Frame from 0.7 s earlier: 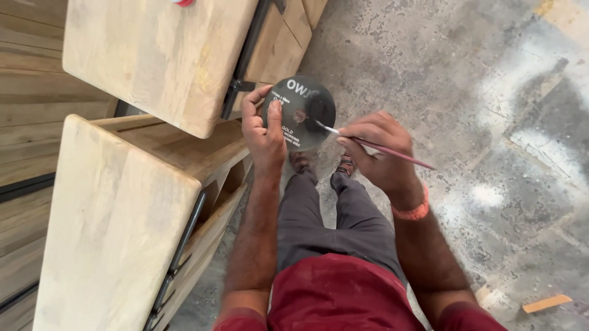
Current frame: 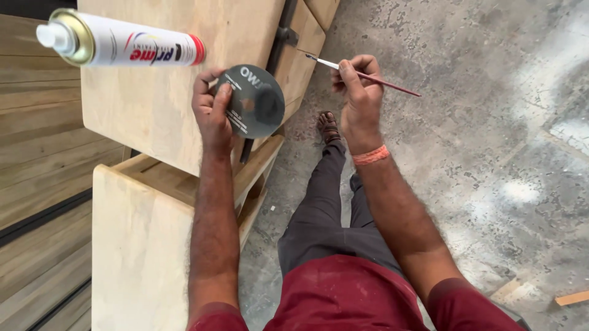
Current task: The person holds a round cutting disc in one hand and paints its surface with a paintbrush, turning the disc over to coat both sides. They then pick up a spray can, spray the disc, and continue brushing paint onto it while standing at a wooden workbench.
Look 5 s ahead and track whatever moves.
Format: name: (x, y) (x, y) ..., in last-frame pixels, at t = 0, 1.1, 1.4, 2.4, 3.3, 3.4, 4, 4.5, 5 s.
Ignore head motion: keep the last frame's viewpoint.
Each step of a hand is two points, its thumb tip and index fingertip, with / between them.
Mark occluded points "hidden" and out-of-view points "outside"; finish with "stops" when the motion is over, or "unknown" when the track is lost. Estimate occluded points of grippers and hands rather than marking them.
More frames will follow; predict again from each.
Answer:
thin red-handled paintbrush: (361, 74) (337, 55) (340, 56) stops
right hand: (345, 66)/(352, 67) (315, 43)/(316, 41) stops

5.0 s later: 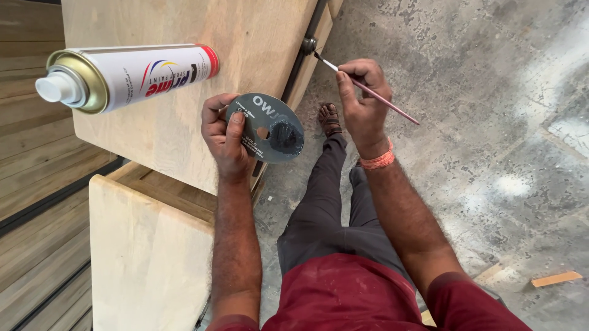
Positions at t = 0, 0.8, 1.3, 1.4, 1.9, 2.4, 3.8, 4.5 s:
dark round cutting disc: (264, 130) (266, 131) (272, 130) (272, 127) (295, 62) (277, 58) stops
thin red-handled paintbrush: (366, 89) (367, 89) (402, 74) (415, 63) (425, 9) outside stops
left hand: (240, 113)/(233, 98) (242, 115)/(234, 100) (246, 114)/(239, 100) (248, 111)/(242, 97) (270, 39)/(267, 20) (254, 35)/(247, 18) stops
right hand: (340, 73)/(343, 72) (340, 72)/(342, 71) (372, 56)/(375, 55) (386, 42)/(388, 42) outside outside outside outside

